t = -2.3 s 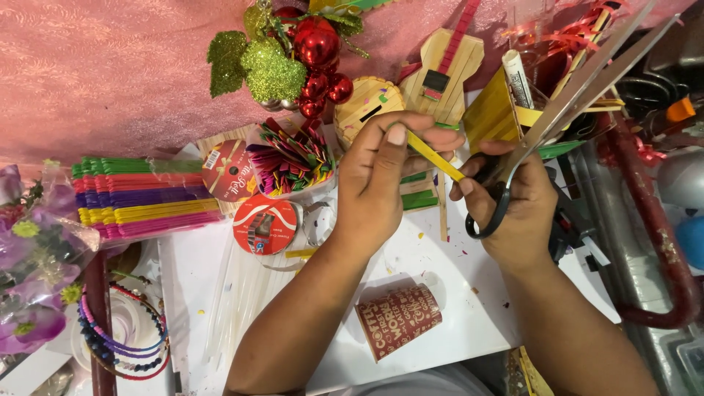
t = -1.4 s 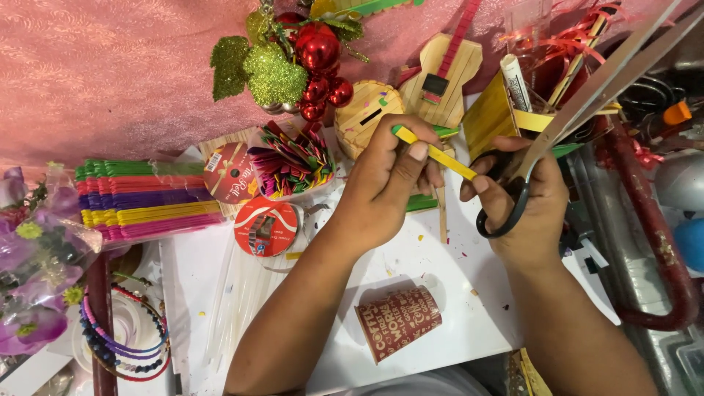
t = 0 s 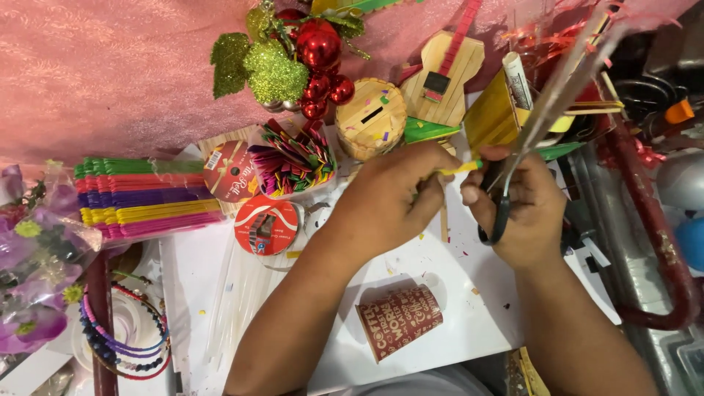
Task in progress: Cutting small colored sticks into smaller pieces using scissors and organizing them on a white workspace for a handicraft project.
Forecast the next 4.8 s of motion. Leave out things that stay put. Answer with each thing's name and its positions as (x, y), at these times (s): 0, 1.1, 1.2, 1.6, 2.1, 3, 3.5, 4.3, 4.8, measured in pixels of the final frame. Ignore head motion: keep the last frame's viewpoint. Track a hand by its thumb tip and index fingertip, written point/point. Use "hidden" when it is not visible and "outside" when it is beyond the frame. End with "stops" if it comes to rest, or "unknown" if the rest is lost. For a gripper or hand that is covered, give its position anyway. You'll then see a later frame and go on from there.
black-handled scissors: (519, 152) (458, 183) (458, 182) (460, 179) (476, 162) (576, 155) (504, 152) (464, 177) (465, 176)
yellow craft stick: (453, 169) (427, 153) (427, 153) (433, 151) (423, 145) (486, 172) (460, 161) (435, 151) (439, 149)
left hand: (434, 183)/(451, 171) (403, 167)/(431, 146) (402, 168)/(434, 148) (404, 171)/(432, 147) (404, 162)/(436, 110) (437, 175)/(435, 149) (448, 172)/(463, 155) (417, 160)/(435, 142) (416, 163)/(436, 144)
right hand: (464, 189)/(486, 157) (456, 239)/(435, 195) (456, 236)/(433, 195) (457, 235)/(439, 193) (453, 218)/(452, 178) (509, 174)/(538, 143) (465, 201)/(482, 162) (461, 233)/(444, 192) (456, 229)/(446, 193)

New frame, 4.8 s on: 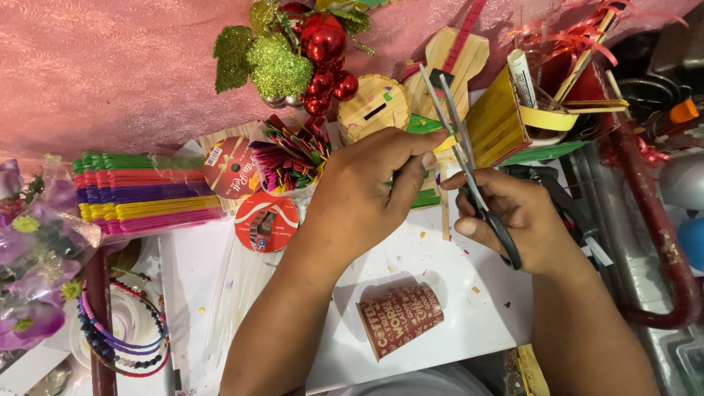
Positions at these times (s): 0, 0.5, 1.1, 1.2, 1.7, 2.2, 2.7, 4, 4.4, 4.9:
black-handled scissors: (468, 173) (466, 173) (492, 147) (515, 133) (504, 146) (497, 146) (505, 147) (496, 147) stops
yellow craft stick: (442, 145) (441, 144) (439, 152) (439, 166) (426, 188) (417, 178) (408, 167) hidden hidden hidden
left hand: (419, 159)/(440, 140) (420, 160)/(440, 138) (420, 162)/(441, 130) (422, 173)/(444, 156) (419, 195)/(423, 190) (418, 191)/(426, 190) (406, 179)/(401, 164) (379, 186)/(391, 180) (381, 186)/(390, 181) (390, 182)/(397, 179)
right hand: (458, 226)/(448, 190) (463, 231)/(447, 190) (461, 202)/(469, 166) (475, 186)/(483, 153) (465, 188)/(480, 154) (462, 190)/(474, 155) (466, 191)/(480, 155) (461, 195)/(473, 158) stops

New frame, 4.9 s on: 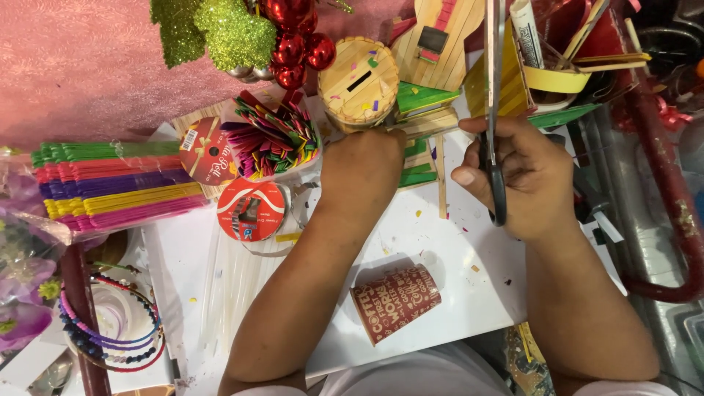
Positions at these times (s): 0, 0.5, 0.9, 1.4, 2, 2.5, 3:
black-handled scissors: (493, 113) (490, 113) (491, 113) (488, 114) (504, 108) (454, 129) (481, 199)
green craft stick: (415, 148) hidden hidden hidden (442, 96) (410, 92) (430, 161)
left hand: (381, 158)/(389, 155) (388, 158)/(394, 156) (390, 166)/(400, 162) (391, 162)/(398, 157) (441, 127)/(442, 117) (423, 116)/(420, 129) (415, 160)/(435, 182)
right hand: (453, 175)/(467, 130) (453, 173)/(467, 128) (452, 171)/(466, 128) (452, 172)/(465, 131) (445, 176)/(464, 129) (430, 197)/(447, 144) (467, 254)/(497, 211)

